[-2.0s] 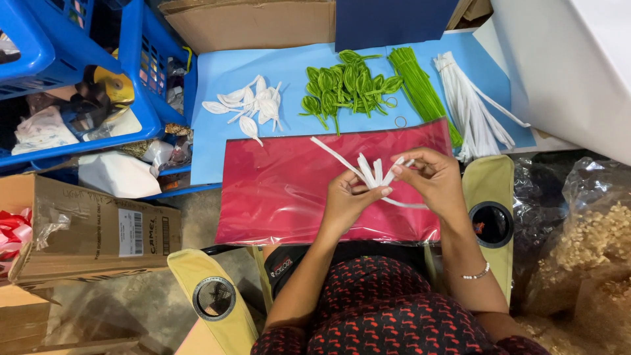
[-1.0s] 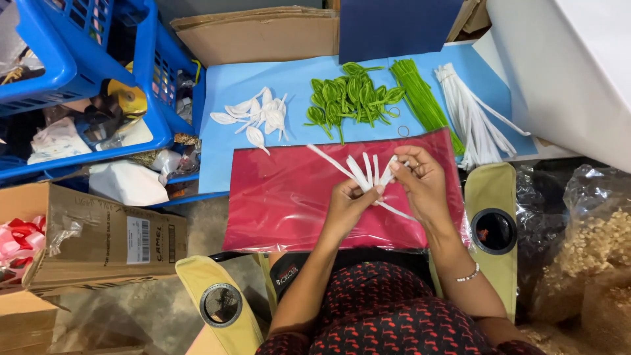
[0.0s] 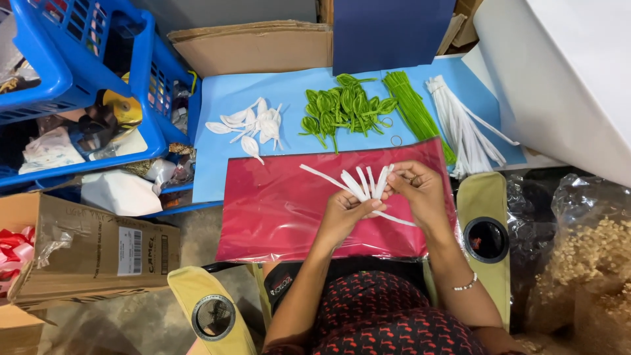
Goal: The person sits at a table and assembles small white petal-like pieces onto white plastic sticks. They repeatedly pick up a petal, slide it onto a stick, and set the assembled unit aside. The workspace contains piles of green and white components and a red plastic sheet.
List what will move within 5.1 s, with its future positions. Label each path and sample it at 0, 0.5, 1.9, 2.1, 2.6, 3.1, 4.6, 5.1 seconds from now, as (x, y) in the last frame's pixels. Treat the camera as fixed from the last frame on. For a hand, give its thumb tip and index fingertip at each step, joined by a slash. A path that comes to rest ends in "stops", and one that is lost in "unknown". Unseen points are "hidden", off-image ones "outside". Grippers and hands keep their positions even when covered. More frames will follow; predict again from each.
white pipe-cleaner petal with two long ends: (370, 190) (367, 193) (384, 196) (384, 196) (388, 193) (387, 196) (377, 191) (376, 189)

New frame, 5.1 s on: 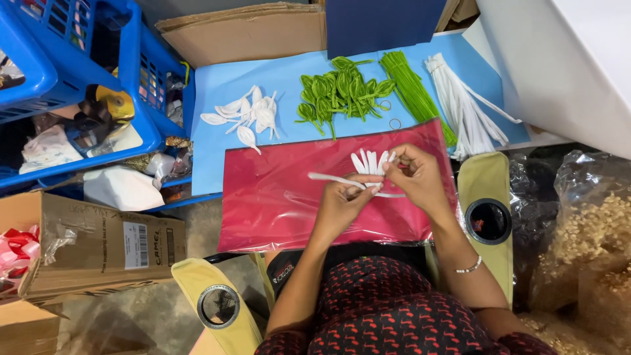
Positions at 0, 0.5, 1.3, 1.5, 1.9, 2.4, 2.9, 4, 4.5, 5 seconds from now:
white pipe-cleaner petal with two long ends: (372, 173) (372, 180) (368, 182) (374, 188) (377, 187) (373, 173) (375, 174) (376, 180) (376, 184) (375, 188)
left hand: (377, 192)/(382, 180) (378, 203)/(386, 193) (380, 199)/(387, 184) (382, 209)/(388, 192) (382, 206)/(385, 180) (361, 175)/(355, 146) (367, 177)/(367, 150) (368, 178)/(370, 167) (375, 196)/(384, 195) (376, 206)/(388, 202)
right hand: (384, 166)/(386, 160) (385, 171)/(383, 162) (376, 169)/(373, 154) (371, 181)/(367, 168) (373, 175)/(367, 165) (372, 156)/(371, 143) (374, 158)/(373, 146) (372, 163)/(372, 152) (372, 169)/(369, 163) (367, 179)/(366, 173)

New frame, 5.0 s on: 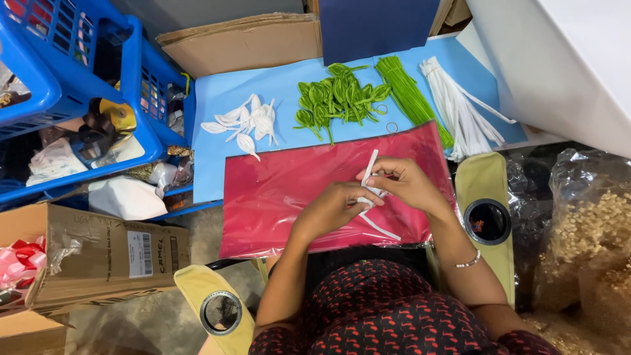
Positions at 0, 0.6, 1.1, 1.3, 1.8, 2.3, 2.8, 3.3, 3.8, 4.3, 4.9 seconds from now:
white pipe-cleaner petal with two long ends: (371, 191) (361, 178) (350, 163) (340, 155) (341, 156) (350, 167) (358, 174) (348, 174) (359, 185) (353, 184) (356, 193)
left hand: (372, 209)/(384, 204) (371, 196)/(380, 179) (364, 182)/(367, 158) (351, 169)/(354, 141) (354, 178)/(355, 148) (354, 194)/(360, 167) (361, 199)/(372, 173) (351, 199)/(358, 175) (360, 210)/(370, 183) (352, 209)/(362, 185) (356, 218)/(370, 195)
right hand: (362, 182)/(362, 177) (378, 174)/(377, 159) (375, 162)/(369, 135) (361, 183)/(356, 159) (361, 174)/(366, 169) (375, 147)/(383, 141) (376, 146)/(378, 138) (362, 168)/(356, 160) (349, 164)/(354, 168) (365, 179)/(355, 164) (368, 190)/(357, 175)

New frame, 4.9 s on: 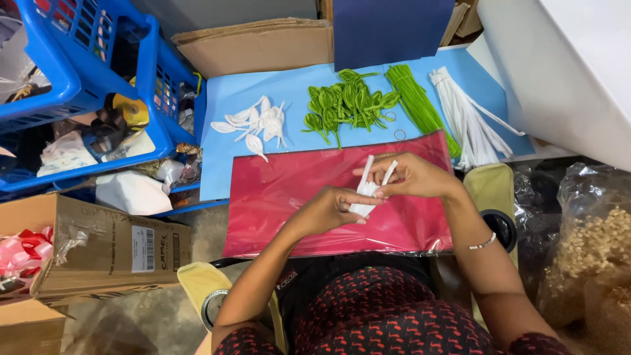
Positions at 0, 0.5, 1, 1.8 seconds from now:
white pipe-cleaner petal with two long ends: (365, 198) (366, 214) (366, 213) (360, 209)
left hand: (363, 223)/(378, 201) (360, 236)/(380, 218) (358, 238)/(378, 219) (355, 233)/(376, 214)
right hand: (377, 195)/(367, 181) (374, 202)/(366, 194) stops

